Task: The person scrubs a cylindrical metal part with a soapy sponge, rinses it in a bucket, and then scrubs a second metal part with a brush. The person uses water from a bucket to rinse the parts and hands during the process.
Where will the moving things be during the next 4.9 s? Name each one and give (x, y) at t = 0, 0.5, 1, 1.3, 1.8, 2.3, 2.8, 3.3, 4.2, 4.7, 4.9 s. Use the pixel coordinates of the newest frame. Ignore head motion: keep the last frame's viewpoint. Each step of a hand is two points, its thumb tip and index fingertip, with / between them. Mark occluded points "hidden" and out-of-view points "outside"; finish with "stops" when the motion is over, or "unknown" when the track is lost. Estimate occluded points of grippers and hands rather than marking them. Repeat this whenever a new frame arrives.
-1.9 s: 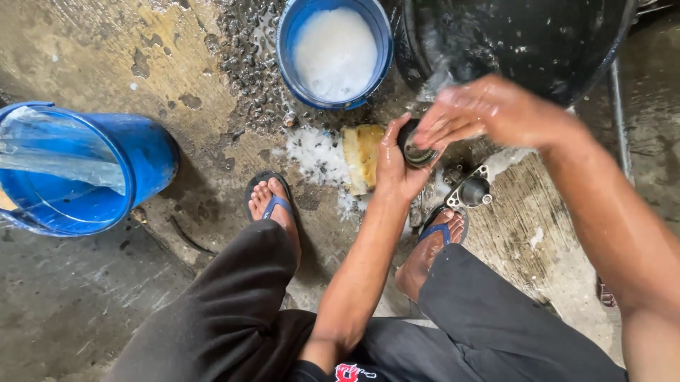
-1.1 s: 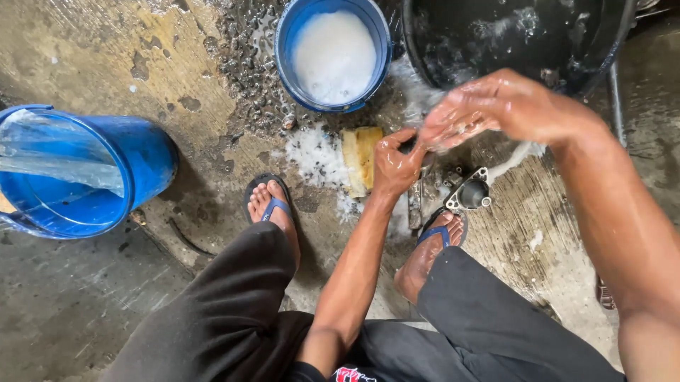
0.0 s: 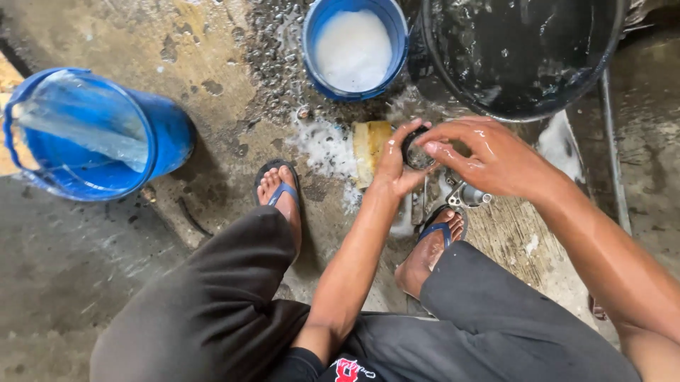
cylindrical metal part with shaft: (419, 150) (262, 77) (61, 62) outside outside outside stops
left hand: (416, 123)/(427, 129) (277, 68)/(254, 66) outside outside outside outside (128, 64)/(129, 65) (136, 61)/(138, 63) (168, 78)/(169, 79) (233, 114)/(222, 93) (234, 92)/(214, 64)
right hand: (427, 152)/(416, 146) (380, 232)/(379, 215) (206, 154)/(203, 147) (255, 130)/(252, 123) (341, 125)/(337, 121) (191, 81)/(190, 78) (193, 100)/(197, 97) (192, 94)/(195, 87) (211, 99)/(209, 83) (332, 135)/(329, 115) (421, 168)/(421, 154)

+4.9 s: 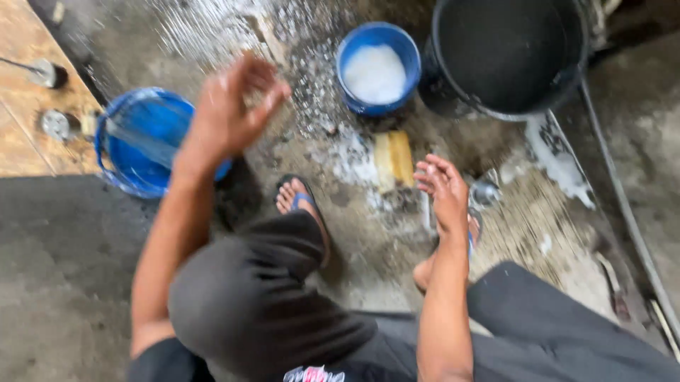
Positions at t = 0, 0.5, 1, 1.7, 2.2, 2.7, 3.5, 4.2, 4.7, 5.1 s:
yellow sponge: (393, 160) (393, 160) (393, 160) (418, 156) (441, 159) stops
wooden-handled brush: (427, 206) (427, 206) (457, 200) (547, 214) (622, 258) (659, 267) (375, 120) (325, 98) stops
domed metal housing with flange: (483, 191) (483, 191) (483, 191) (483, 191) (481, 193) (477, 197) (362, 178) stops
left hand: (289, 95)/(276, 76) (353, 104)/(341, 85) (401, 203)/(389, 178) (425, 176)/(406, 157) (483, 208)/(485, 180) (487, 218)/(478, 173) (372, 193)/(357, 155) stops
right hand: (429, 170)/(428, 159) (421, 195)/(425, 188) (422, 205)/(435, 197) (462, 193)/(467, 194) (534, 230)/(534, 235) (552, 231)/(553, 236) (405, 106)/(402, 96) (382, 92)/(383, 91) (379, 96)/(380, 94) (376, 96)/(377, 89)

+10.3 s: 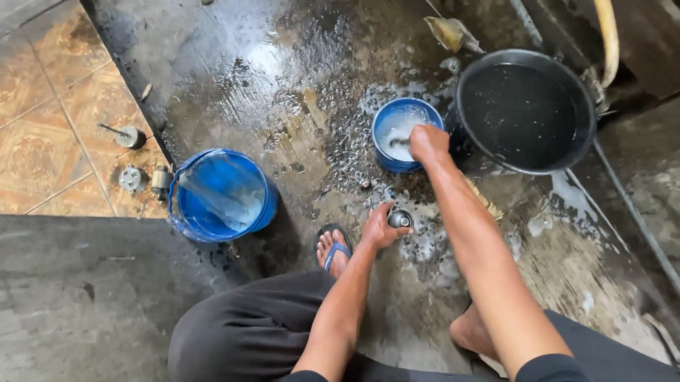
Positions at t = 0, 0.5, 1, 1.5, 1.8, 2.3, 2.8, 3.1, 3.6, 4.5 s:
wooden-handled brush: (405, 142) (406, 147) (404, 145) (407, 145) (413, 151) (425, 125) (420, 132) (427, 158) (419, 256) (416, 244)
domed metal housing with flange: (398, 219) (396, 220) (397, 220) (398, 214) (398, 220) (400, 214) (399, 215) (400, 226) (397, 230) (397, 235)
left hand: (412, 237)/(391, 206) (410, 235)/(389, 205) (412, 233)/(391, 202) (412, 231)/(391, 201) (414, 232)/(393, 200) (414, 229)/(393, 200) (413, 227)/(392, 199) (405, 236)/(404, 210) (391, 237)/(396, 215) (394, 244)/(391, 217)
right hand: (412, 148)/(414, 149) (408, 150)/(414, 146) (413, 149)/(417, 146) (415, 149)/(415, 146) (420, 152)/(415, 149) (428, 159)/(432, 131) (431, 144)/(427, 134) (443, 172)/(436, 169) (425, 273)/(429, 257) (418, 255)/(420, 240)

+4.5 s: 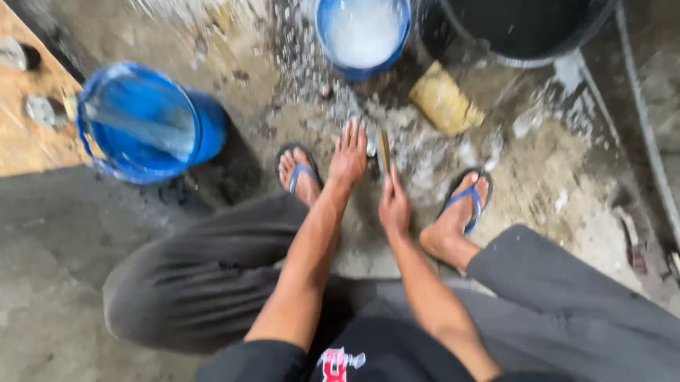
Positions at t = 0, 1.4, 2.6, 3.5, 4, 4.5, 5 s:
wooden-handled brush: (386, 161) (382, 146) (379, 146) (382, 136) (389, 154) (383, 131) (393, 162)
right hand: (387, 173)/(391, 156) (389, 168)/(391, 151) (380, 169)/(388, 153) (389, 165)/(392, 150) (390, 174)/(394, 160) (389, 157)/(394, 143) (396, 179)/(400, 165)

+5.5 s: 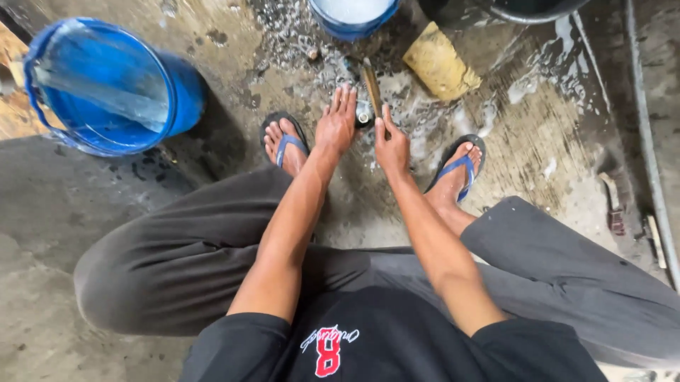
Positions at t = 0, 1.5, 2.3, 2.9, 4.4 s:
wooden-handled brush: (375, 98) (385, 137) (399, 117) (410, 100) (380, 134)
left hand: (361, 137)/(351, 93) (358, 135)/(347, 91) (357, 122)/(378, 87) (358, 122)/(379, 96) (359, 126)/(357, 92)
right hand: (379, 126)/(383, 112) (383, 151)/(395, 136) (370, 13)/(373, 4) (408, 120)/(412, 106) (378, 149)/(384, 134)

